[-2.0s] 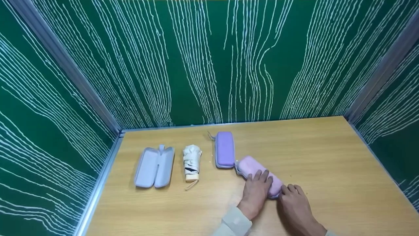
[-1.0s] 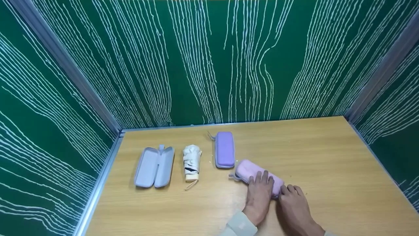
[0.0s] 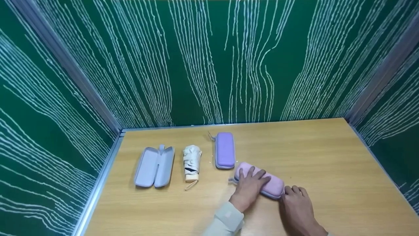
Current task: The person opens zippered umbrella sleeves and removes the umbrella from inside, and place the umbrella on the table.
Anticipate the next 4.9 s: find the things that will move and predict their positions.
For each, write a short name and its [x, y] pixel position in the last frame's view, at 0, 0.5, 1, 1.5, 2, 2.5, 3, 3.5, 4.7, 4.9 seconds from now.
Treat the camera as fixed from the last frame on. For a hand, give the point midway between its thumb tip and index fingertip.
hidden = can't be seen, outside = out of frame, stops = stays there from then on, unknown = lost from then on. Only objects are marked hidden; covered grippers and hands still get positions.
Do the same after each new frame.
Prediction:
right hand: [293, 197] [294, 197] [291, 198] [290, 196] [289, 197] [289, 196] [286, 195] [285, 194] stops

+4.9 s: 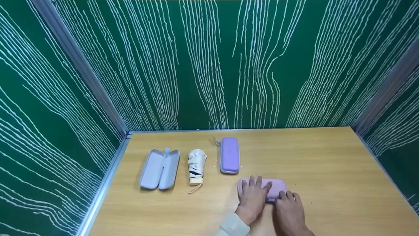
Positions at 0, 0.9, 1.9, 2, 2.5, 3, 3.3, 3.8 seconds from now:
right hand: [288, 200] [281, 199] [279, 199] [278, 199] [276, 199] [275, 200] [275, 200] [282, 202]

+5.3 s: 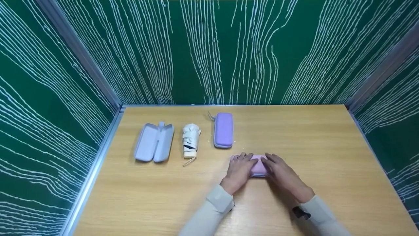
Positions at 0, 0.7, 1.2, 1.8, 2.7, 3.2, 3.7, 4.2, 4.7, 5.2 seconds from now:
right hand: [272, 163] [272, 164] [271, 167] [271, 170] [267, 174] [266, 174] [264, 175] [263, 177] [259, 178] [258, 179]

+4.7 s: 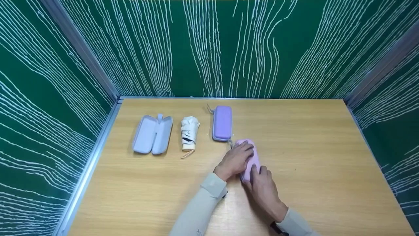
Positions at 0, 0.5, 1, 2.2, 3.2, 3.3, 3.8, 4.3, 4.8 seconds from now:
left hand: [259, 154] [258, 156] [261, 157] [263, 158] [252, 153] [251, 153] [245, 153] [241, 153] [238, 154]
right hand: [257, 171] [255, 172] [262, 171] [268, 163] [267, 165] [268, 165] [268, 165] [272, 165] [275, 164]

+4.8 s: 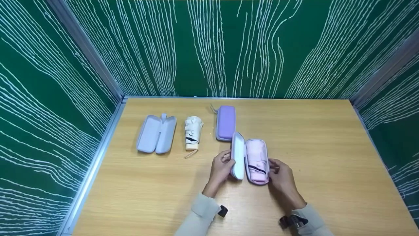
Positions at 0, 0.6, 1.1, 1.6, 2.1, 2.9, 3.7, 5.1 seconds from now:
pink zippered umbrella case: [249, 159] [251, 160] [253, 160] [253, 160] [252, 160] [252, 160] [252, 159] [258, 151]
folded pink umbrella: [257, 161] [260, 161] [263, 161] [262, 161] [262, 161] [262, 160] [262, 159] [280, 148]
left hand: [242, 155] [241, 157] [243, 158] [242, 158] [242, 158] [244, 159] [244, 158] [250, 151]
right hand: [279, 165] [282, 165] [284, 165] [284, 164] [274, 162] [269, 160] [271, 158] [290, 148]

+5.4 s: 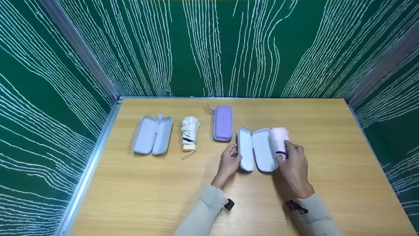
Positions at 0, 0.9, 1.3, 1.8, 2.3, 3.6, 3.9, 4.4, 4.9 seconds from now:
pink zippered umbrella case: [257, 149] [258, 147] [258, 146] [261, 143] [264, 140] [272, 136] [274, 136] [276, 135] [279, 135]
folded pink umbrella: [282, 147] [293, 145] [295, 146] [298, 143] [300, 141] [307, 135] stops
left hand: [248, 149] [248, 146] [249, 145] [251, 142] [255, 140] [264, 134] [267, 134] [268, 134] [271, 133]
right hand: [292, 147] [302, 145] [304, 146] [305, 144] [307, 143] [313, 135] [315, 135] stops

